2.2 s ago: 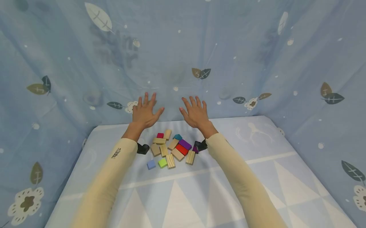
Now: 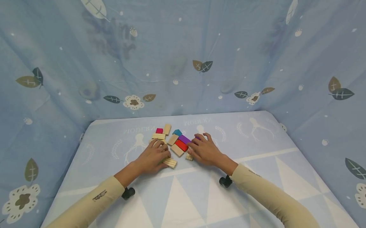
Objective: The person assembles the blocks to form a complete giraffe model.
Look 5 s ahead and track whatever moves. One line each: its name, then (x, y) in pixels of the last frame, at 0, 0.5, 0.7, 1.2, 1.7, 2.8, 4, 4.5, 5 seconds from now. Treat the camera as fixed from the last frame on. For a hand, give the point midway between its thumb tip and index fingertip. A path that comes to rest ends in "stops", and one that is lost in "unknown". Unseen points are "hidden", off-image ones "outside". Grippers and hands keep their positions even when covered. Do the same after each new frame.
striped wooden block: (170, 163) (171, 169) (169, 176) (167, 187) (166, 190) stops
striped wooden block: (189, 156) (189, 156) (189, 156) (189, 155) (189, 156) (178, 163) (169, 178) stops
left hand: (167, 163) (168, 171) (166, 178) (164, 189) (163, 193) (162, 188) stops
right hand: (186, 149) (186, 151) (187, 151) (189, 152) (189, 155) (179, 163) (170, 177) stops

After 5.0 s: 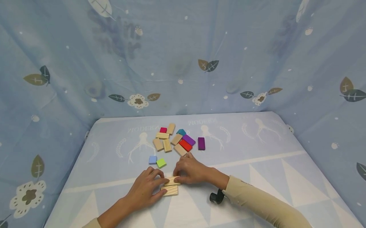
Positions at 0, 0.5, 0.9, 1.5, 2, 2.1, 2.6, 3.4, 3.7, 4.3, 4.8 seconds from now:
plain wooden block: (180, 150) (180, 150) (179, 150) (180, 151) (181, 156) (181, 158) (185, 165) (185, 182) stops
right hand: (173, 179) (179, 156) (178, 156) (180, 157) (182, 159) (182, 160) (187, 167) (188, 184) (186, 188) (185, 180) (188, 153)

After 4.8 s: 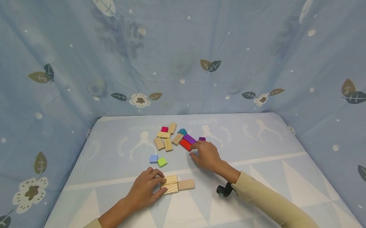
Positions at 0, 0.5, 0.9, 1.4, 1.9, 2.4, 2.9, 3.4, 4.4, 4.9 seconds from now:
red rectangular block: (186, 144) (186, 144) (185, 146) (183, 162) (184, 170) (185, 173) (185, 175) stops
right hand: (189, 152) (188, 150) (188, 148) (187, 162) (188, 170) (188, 173) (184, 181) (183, 183) (189, 154) (198, 146)

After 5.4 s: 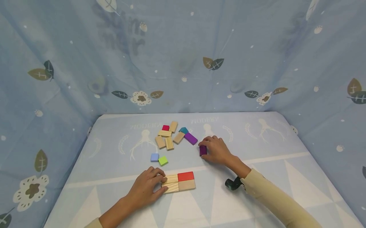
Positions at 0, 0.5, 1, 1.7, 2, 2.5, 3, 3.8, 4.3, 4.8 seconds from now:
dark purple block: (203, 150) (201, 158) (199, 168) (193, 194) (192, 200) (190, 206) (190, 204) (191, 202) stops
right hand: (199, 152) (197, 160) (194, 170) (188, 197) (187, 203) (186, 209) (185, 207) (185, 206) (179, 177) (167, 168)

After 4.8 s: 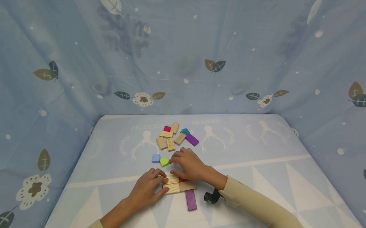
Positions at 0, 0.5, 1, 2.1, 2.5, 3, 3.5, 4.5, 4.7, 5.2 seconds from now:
lime green square block: (164, 161) (163, 162) (164, 162) (176, 167) (181, 174) (189, 190) (191, 210) (194, 219) stops
right hand: (168, 169) (164, 165) (164, 165) (175, 170) (180, 177) (188, 193) (189, 212) (192, 221) stops

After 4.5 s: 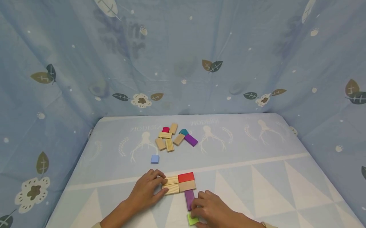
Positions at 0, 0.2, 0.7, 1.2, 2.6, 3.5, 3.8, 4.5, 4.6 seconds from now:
right hand: (191, 221) (191, 220) (189, 220) (187, 219) (188, 196) (188, 193) (188, 186) (185, 206) (186, 208)

